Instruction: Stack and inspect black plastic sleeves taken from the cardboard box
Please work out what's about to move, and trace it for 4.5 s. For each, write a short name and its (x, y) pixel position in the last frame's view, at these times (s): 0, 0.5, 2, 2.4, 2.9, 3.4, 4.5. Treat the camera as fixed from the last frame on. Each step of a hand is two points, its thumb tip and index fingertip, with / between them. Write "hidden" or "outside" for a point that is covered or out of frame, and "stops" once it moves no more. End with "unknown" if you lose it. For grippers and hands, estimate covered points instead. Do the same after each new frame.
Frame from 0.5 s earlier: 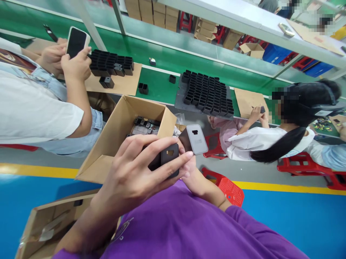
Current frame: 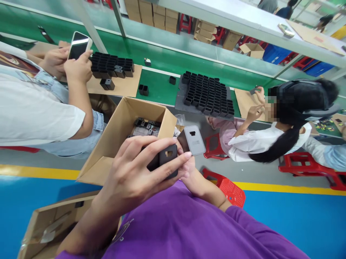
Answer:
pair of black plastic sleeves: (164, 160) (160, 154) (145, 140) (162, 167) (159, 192) outside outside
single black plastic sleeve: (192, 140) (192, 140) (189, 137) (213, 153) (207, 175) (86, 232) outside
left hand: (179, 171)/(187, 156) (173, 164)/(179, 144) (125, 128)/(137, 126) (151, 157)/(153, 148) (148, 189)/(149, 169) outside/(34, 243) outside
right hand: (174, 138)/(170, 153) (175, 140)/(170, 152) (183, 141)/(183, 139) (210, 159)/(201, 151) (203, 179)/(193, 173) outside/(93, 206) outside

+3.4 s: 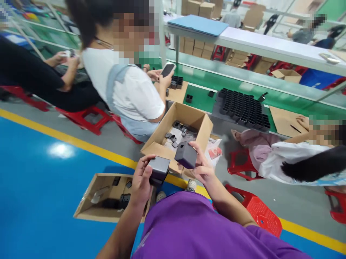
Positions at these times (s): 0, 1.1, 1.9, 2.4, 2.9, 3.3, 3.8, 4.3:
pair of black plastic sleeves: (158, 170) (96, 198) (145, 154) (162, 146) (165, 142) (165, 142) (163, 144) (163, 145)
single black plastic sleeve: (186, 155) (125, 161) (208, 125) (233, 127) (240, 125) (236, 127) (234, 128) (236, 131)
left hand: (151, 164)/(153, 157) (80, 192)/(94, 184) (141, 142)/(142, 144) (163, 135)/(160, 137) (166, 133)/(163, 133) (165, 132)/(163, 133) (164, 133)/(161, 135) (164, 135)/(161, 135)
right hand: (191, 170)/(188, 144) (135, 150)/(120, 149) (222, 126)/(200, 113) (240, 131)/(231, 118) (247, 132)/(241, 119) (243, 136)/(235, 122) (240, 138)/(233, 124) (245, 141)/(235, 127)

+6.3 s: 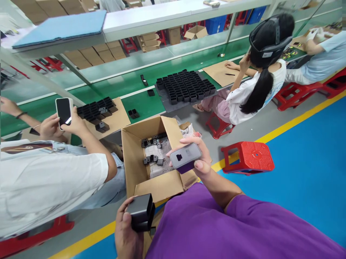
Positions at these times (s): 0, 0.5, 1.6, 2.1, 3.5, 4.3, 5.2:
pair of black plastic sleeves: (141, 212) (140, 215) (143, 213) (141, 216) (129, 199) (147, 164) (187, 114)
single black plastic sleeve: (186, 158) (179, 155) (165, 148) (162, 150) (169, 177) (161, 151) (207, 122)
left hand: (128, 209)/(131, 200) (128, 210)/(130, 201) (130, 209)/(133, 201) (128, 211)/(132, 203) (111, 196)/(121, 189) (127, 161)/(140, 155) (169, 116)/(175, 111)
right hand: (194, 165)/(179, 143) (181, 154)/(179, 142) (166, 160)/(164, 140) (163, 163)/(160, 145) (162, 171)/(165, 171) (156, 157)/(156, 160) (193, 130)/(198, 108)

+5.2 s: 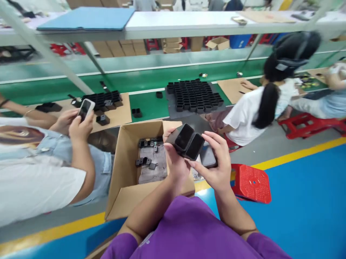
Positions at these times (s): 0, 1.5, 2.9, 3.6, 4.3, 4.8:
pair of black plastic sleeves: (187, 142) (181, 141) hidden (174, 152) (176, 154) (177, 154)
single black plastic sleeve: (208, 155) (195, 164) (191, 181) (194, 189) (199, 170) (195, 171)
left hand: (165, 144)/(176, 133) (163, 133)/(186, 139) unknown
right hand: (190, 160)/(201, 137) (183, 165)/(191, 143) (179, 180)/(188, 159) (180, 193)/(187, 171) (191, 176)/(202, 159) (179, 176)/(199, 158)

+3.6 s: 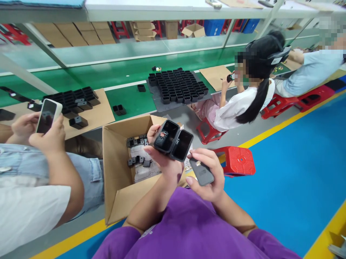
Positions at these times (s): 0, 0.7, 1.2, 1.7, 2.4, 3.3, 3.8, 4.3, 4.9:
pair of black plastic sleeves: (174, 140) (176, 141) (178, 142) (181, 145) (182, 146) (182, 149) (181, 148) (173, 137) (173, 142)
single black plastic sleeve: (201, 170) (201, 153) (198, 154) (200, 158) (201, 160) (201, 161) (199, 162) (199, 151) (199, 150)
right hand: (187, 178)/(192, 155) (194, 161)/(203, 142) (183, 162)/(200, 141) (182, 165)/(197, 144) (183, 167)/(200, 143) (182, 167)/(199, 144) (180, 167)/(199, 143) (196, 160)/(205, 138) (204, 152)/(202, 139)

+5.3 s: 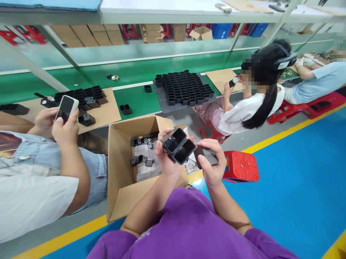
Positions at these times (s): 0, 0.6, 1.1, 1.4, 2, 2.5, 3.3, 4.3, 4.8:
pair of black plastic sleeves: (179, 146) (163, 148) (155, 148) (150, 155) (133, 186) (126, 224) (159, 189) (154, 128) (104, 110)
single black plastic sleeve: (205, 156) (193, 142) (185, 154) (177, 157) (158, 190) (136, 252) (173, 201) (156, 134) (107, 115)
left hand: (157, 139)/(170, 133) (143, 141)/(157, 140) (136, 143)/(154, 141) (133, 156)/(146, 149) (110, 191)/(131, 176) (106, 223)/(127, 198) (137, 187)/(156, 174) (169, 181)/(164, 177) unknown
right hand: (198, 156)/(200, 146) (202, 141)/(194, 128) (187, 146)/(182, 147) (181, 149)/(176, 147) (159, 198)/(152, 180) outside/(127, 205) (176, 196)/(155, 193) (156, 134)/(150, 132) (106, 112)/(103, 111)

